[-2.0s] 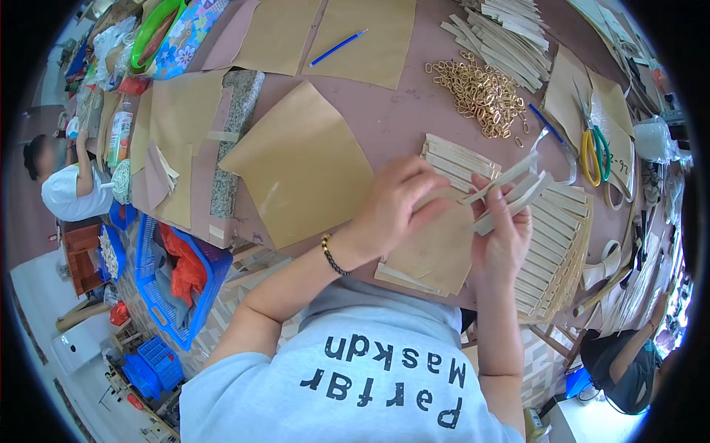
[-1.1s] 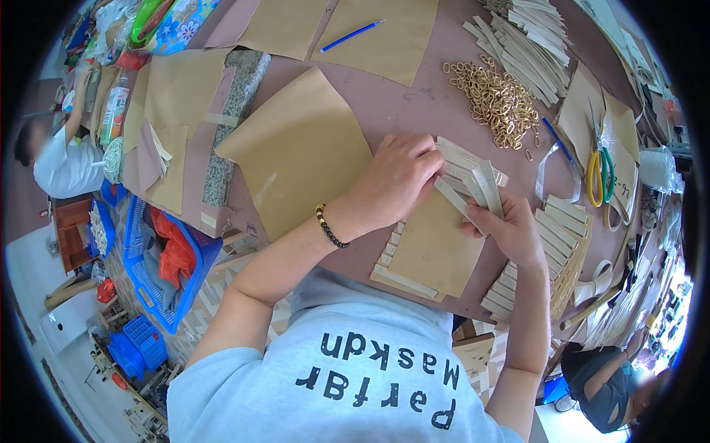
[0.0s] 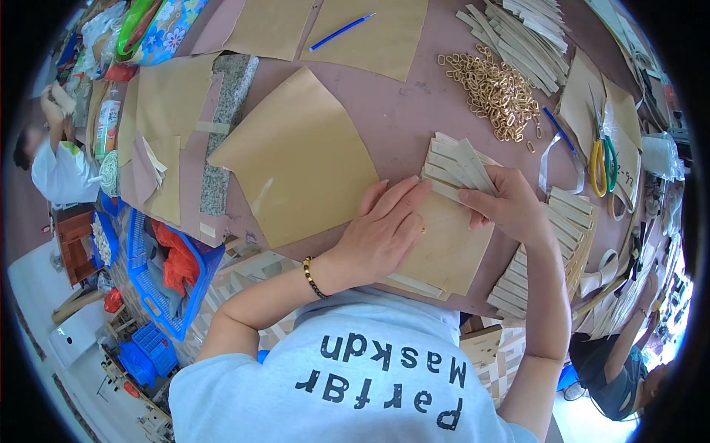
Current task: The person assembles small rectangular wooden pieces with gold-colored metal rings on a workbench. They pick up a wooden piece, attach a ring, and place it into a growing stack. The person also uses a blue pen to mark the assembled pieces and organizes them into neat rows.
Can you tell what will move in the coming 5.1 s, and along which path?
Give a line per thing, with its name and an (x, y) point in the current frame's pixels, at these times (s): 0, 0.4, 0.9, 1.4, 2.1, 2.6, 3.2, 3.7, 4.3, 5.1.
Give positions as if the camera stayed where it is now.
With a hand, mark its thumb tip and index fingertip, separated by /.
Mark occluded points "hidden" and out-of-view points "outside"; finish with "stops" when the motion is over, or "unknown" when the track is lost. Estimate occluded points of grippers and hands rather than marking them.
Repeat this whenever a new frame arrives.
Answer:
beige strip: (472, 169) (499, 182) (504, 179) (477, 220) (455, 236) (460, 237) (453, 234) (455, 241) (481, 219) (472, 205)
beige strip: (476, 167) (502, 181) (502, 177) (493, 211) (459, 215) (461, 208) (461, 210) (462, 206) (548, 225) (518, 199)
beige strip: (479, 167) (506, 181) (505, 177) (501, 212) (470, 213) (472, 208) (470, 208) (468, 205) (551, 225) (523, 200)
gold oval ring: hidden hidden hidden (432, 194) (435, 196) (439, 208) (434, 213) (434, 221) (424, 200) hidden
left hand: (415, 236)/(407, 229) (414, 235)/(405, 231) (413, 232)/(405, 229) (427, 202)/(425, 193) (427, 206)/(423, 201) (427, 213)/(426, 212) (422, 218)/(422, 214) (425, 227)/(432, 217) (420, 203)/(414, 183) (429, 254)/(434, 221)
right hand: (463, 194)/(466, 195) (486, 208)/(487, 193) (487, 201)/(492, 190) (466, 225)/(466, 217) (446, 228)/(450, 221) (444, 223)/(448, 218) (445, 225)/(447, 216) (444, 225)/(446, 217) (527, 217)/(519, 207) (481, 208)/(473, 209)

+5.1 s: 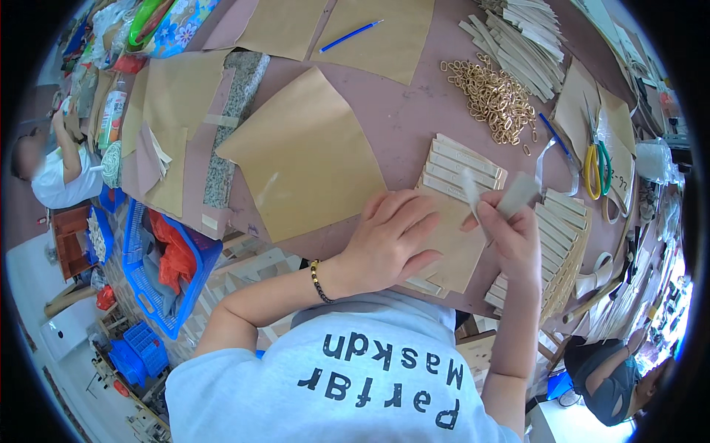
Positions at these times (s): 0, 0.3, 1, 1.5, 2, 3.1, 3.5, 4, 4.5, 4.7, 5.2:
beige strip: (473, 195) (437, 200) (445, 200) (455, 201) (476, 210) (476, 210) hidden hidden hidden hidden hidden
beige strip: (515, 197) (472, 189) (491, 190) (496, 194) (499, 190) (485, 210) (459, 196) (452, 192) stops
beige strip: (519, 198) (475, 189) (494, 190) (499, 194) (502, 190) (500, 206) (492, 211) (482, 224) (476, 218) stops
gold oval ring: hidden hidden hidden hidden hidden (455, 119) (457, 167) (442, 177) stops
left hand: (428, 251)/(434, 218) (421, 257)/(426, 223) (420, 257)/(425, 223) (419, 254)/(426, 206) (436, 196)/(438, 176) (448, 123)/(442, 121) (449, 170)/(447, 165) (433, 188)/(432, 180) (432, 195)/(434, 190) stops
right hand: (479, 206)/(471, 208) (458, 206)/(457, 213) (472, 211)/(474, 211) (478, 213)/(487, 215) (494, 202)/(498, 203) (477, 202)/(489, 210) (460, 201)/(458, 189) (454, 207)/(462, 206) stops

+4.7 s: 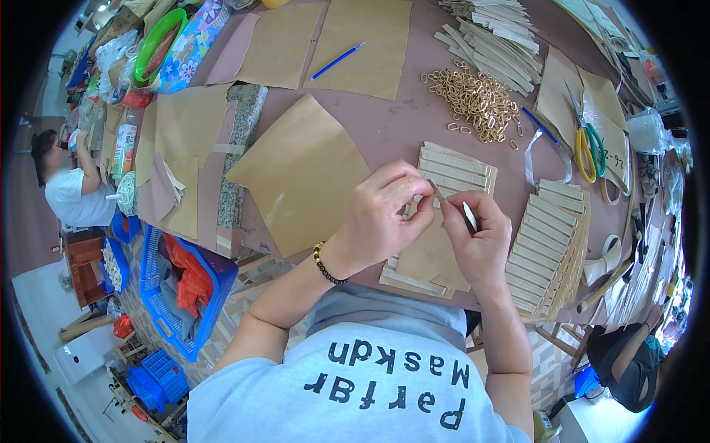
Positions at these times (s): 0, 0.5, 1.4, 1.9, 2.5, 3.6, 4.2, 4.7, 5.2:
beige strip: (439, 196) (439, 195) (438, 203) (436, 210) (456, 200) (479, 203) (475, 203) (496, 193) (426, 216)
beige strip: (469, 216) (469, 215) (462, 213) (460, 213) (528, 193) (514, 217) (512, 214) (520, 207) (472, 206)
gold oval ring: (433, 186) (430, 185) (430, 200) (425, 210) (418, 202) (439, 204) (435, 214) (468, 225) hidden
left hand: (423, 198)/(425, 193) (424, 200)/(426, 197) (421, 203)/(424, 196) (415, 216)/(424, 209) (417, 207)/(411, 198) (433, 216)/(438, 203) (438, 223)/(436, 218) (425, 282)/(435, 251) (410, 270)/(408, 245)
right hand: (445, 208)/(450, 203) (448, 211)/(451, 204) (447, 213)/(448, 201) (439, 216)/(438, 209) (500, 181)/(478, 186) (471, 209)/(465, 203) (473, 206)/(467, 200) (492, 197)/(482, 193) (442, 221)/(441, 224)

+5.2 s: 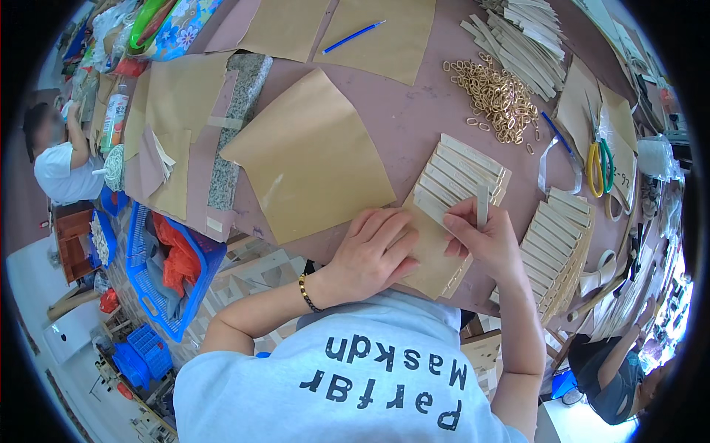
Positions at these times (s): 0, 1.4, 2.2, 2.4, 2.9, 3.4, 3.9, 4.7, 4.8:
beige strip: (483, 206) (482, 225) (500, 211) (489, 214) (482, 192) (470, 191) (467, 198) stops
gold oval ring: hidden hidden hidden hidden (463, 139) (462, 180) (462, 191) (455, 198) (454, 199)
left hand: (411, 265)/(412, 240) (414, 262)/(419, 216) (469, 119)/(464, 113) (463, 119)/(459, 116) (464, 134)/(459, 130) (456, 188)/(454, 182) (452, 199)/(455, 194) (445, 201)/(448, 201) (441, 203)/(444, 201)
right hand: (450, 218)/(448, 221) (461, 235)/(471, 235) (489, 221)/(491, 230) (486, 221)/(480, 218) (484, 208)/(485, 201) (471, 209)/(476, 208) (468, 211)/(474, 208) stops

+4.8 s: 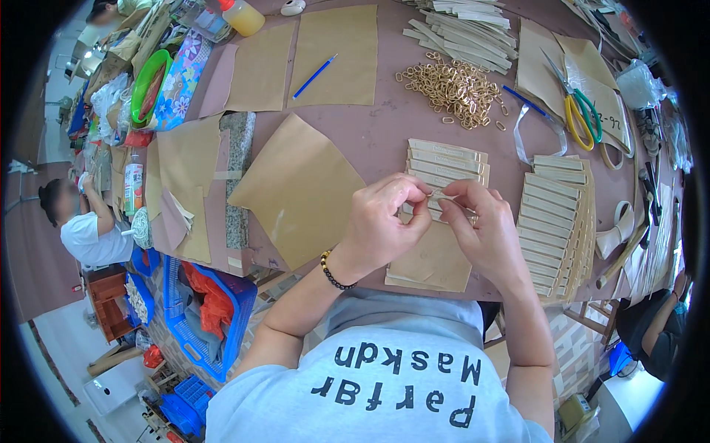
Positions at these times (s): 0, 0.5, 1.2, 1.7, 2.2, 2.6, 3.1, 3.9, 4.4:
beige strip: (440, 196) (440, 202) (442, 194) (457, 204) (450, 196) (425, 225) (426, 225) (433, 226) (432, 229)
gold oval ring: (430, 195) (429, 203) (409, 195) (424, 212) (441, 228) hidden hidden hidden hidden
left hand: (421, 202)/(420, 199) (424, 214)/(420, 200) (410, 200)/(388, 192) (425, 223)/(428, 212) (423, 258)/(419, 237) (409, 270)/(407, 246) (408, 269)/(409, 246) (410, 268)/(416, 227) (266, 200)/(240, 183)
right hand: (446, 207)/(451, 198) (443, 211)/(444, 203) (475, 188)/(479, 168) (448, 214)/(442, 207) (445, 217)/(436, 211) (441, 227)/(441, 232) (441, 228)/(441, 230) (464, 234)/(478, 231) (484, 212)/(495, 218)

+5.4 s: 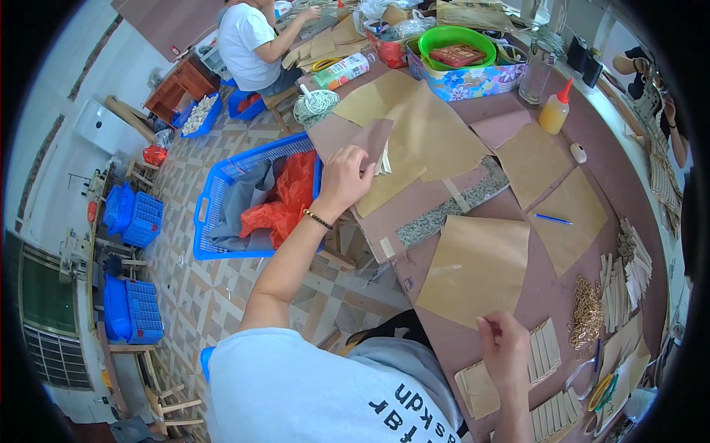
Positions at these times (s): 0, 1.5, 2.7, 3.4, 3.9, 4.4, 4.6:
bunch of beige strips: (384, 162) (351, 121) (291, 83) (504, 288) (538, 375) (541, 394) (539, 399)
left hand: (371, 166)/(364, 159) (343, 132)/(343, 127) (282, 87)/(277, 83) (490, 272)/(497, 271) (519, 339)/(519, 340) (554, 344)/(559, 338) (564, 321)/(565, 316)
right hand: (482, 324)/(488, 323) (396, 216)/(400, 192) (373, 203)/(381, 192) (524, 278)/(499, 263) (541, 366)/(539, 352) (534, 383)/(542, 379) (537, 388)/(540, 383)

